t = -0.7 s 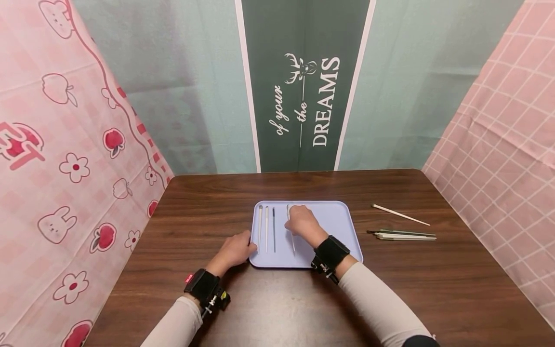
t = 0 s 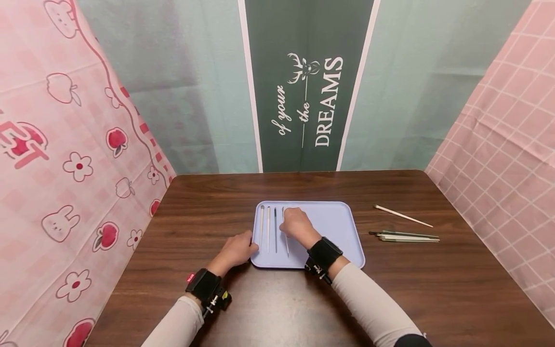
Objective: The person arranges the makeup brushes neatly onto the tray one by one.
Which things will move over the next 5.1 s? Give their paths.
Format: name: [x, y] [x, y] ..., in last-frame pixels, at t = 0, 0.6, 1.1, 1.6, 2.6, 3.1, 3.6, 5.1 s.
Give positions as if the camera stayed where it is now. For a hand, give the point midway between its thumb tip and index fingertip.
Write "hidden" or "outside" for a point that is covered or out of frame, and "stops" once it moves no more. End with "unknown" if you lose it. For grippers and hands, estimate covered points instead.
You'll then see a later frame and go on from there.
right hand: [291, 229] [288, 229] [289, 229] [289, 229] [300, 226] [314, 228] [337, 229] [405, 242]

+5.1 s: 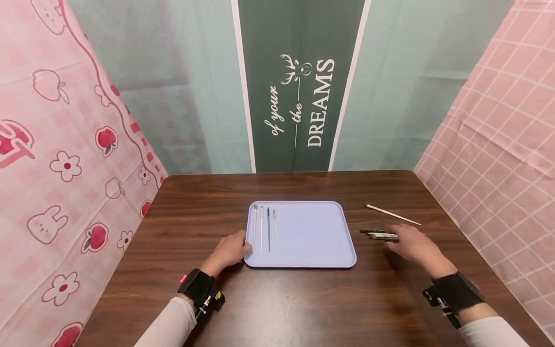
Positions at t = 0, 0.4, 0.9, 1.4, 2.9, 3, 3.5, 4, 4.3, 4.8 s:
thin green brush: [395, 240] [395, 240] [398, 240] [399, 240] [390, 239] [388, 240] [373, 238] [361, 238] [352, 236] [338, 233]
right hand: [395, 240] [399, 245] [400, 245] [403, 245] [398, 242] [395, 241] [381, 239] [366, 236] [360, 233] [345, 232]

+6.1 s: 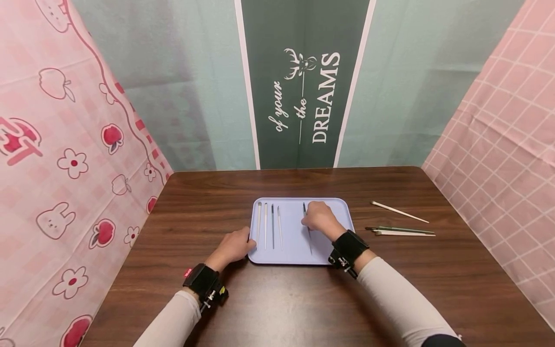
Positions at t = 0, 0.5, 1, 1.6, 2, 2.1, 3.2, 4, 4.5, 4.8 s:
thin green brush: [308, 228] [299, 228] [293, 228] [289, 228] stops
right hand: [314, 225] [305, 225] [298, 225] [295, 224] [294, 224] [294, 224] [294, 223] [311, 221] [326, 224] [335, 227]

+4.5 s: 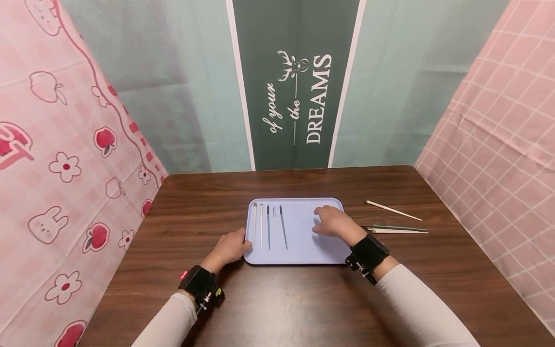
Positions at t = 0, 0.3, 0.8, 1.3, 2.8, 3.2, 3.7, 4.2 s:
right hand: [321, 224] [329, 226] [342, 229] [356, 234] [396, 240] [399, 241] stops

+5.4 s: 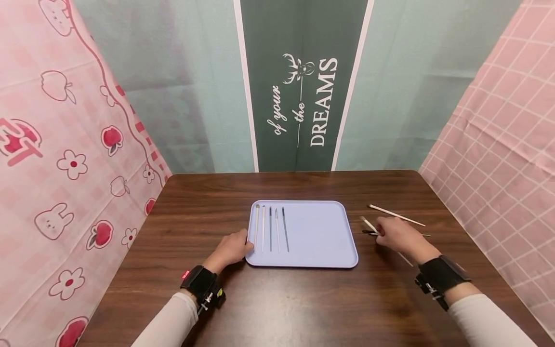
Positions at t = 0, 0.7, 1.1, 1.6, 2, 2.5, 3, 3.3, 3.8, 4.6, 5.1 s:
white flat-tipped brush: [386, 240] [364, 238] [347, 234] [333, 232] [324, 230] [314, 228] [308, 229] [302, 228] [297, 228] stops
right hand: [388, 239] [370, 237] [356, 232] [340, 230] [332, 230] [322, 229] [314, 228] [309, 228] [303, 228] stops

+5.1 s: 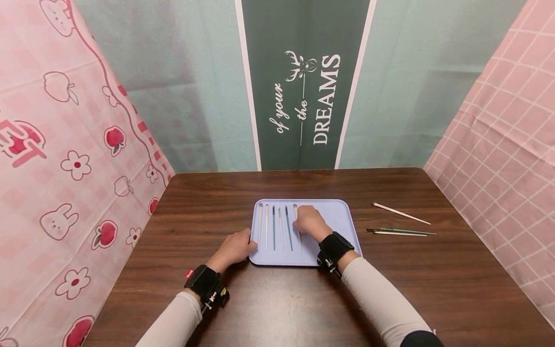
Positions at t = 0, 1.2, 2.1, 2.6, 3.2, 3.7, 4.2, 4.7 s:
right hand: [303, 227] [323, 220] [351, 225] [368, 231] [390, 238] [402, 244] [404, 245] [407, 242]

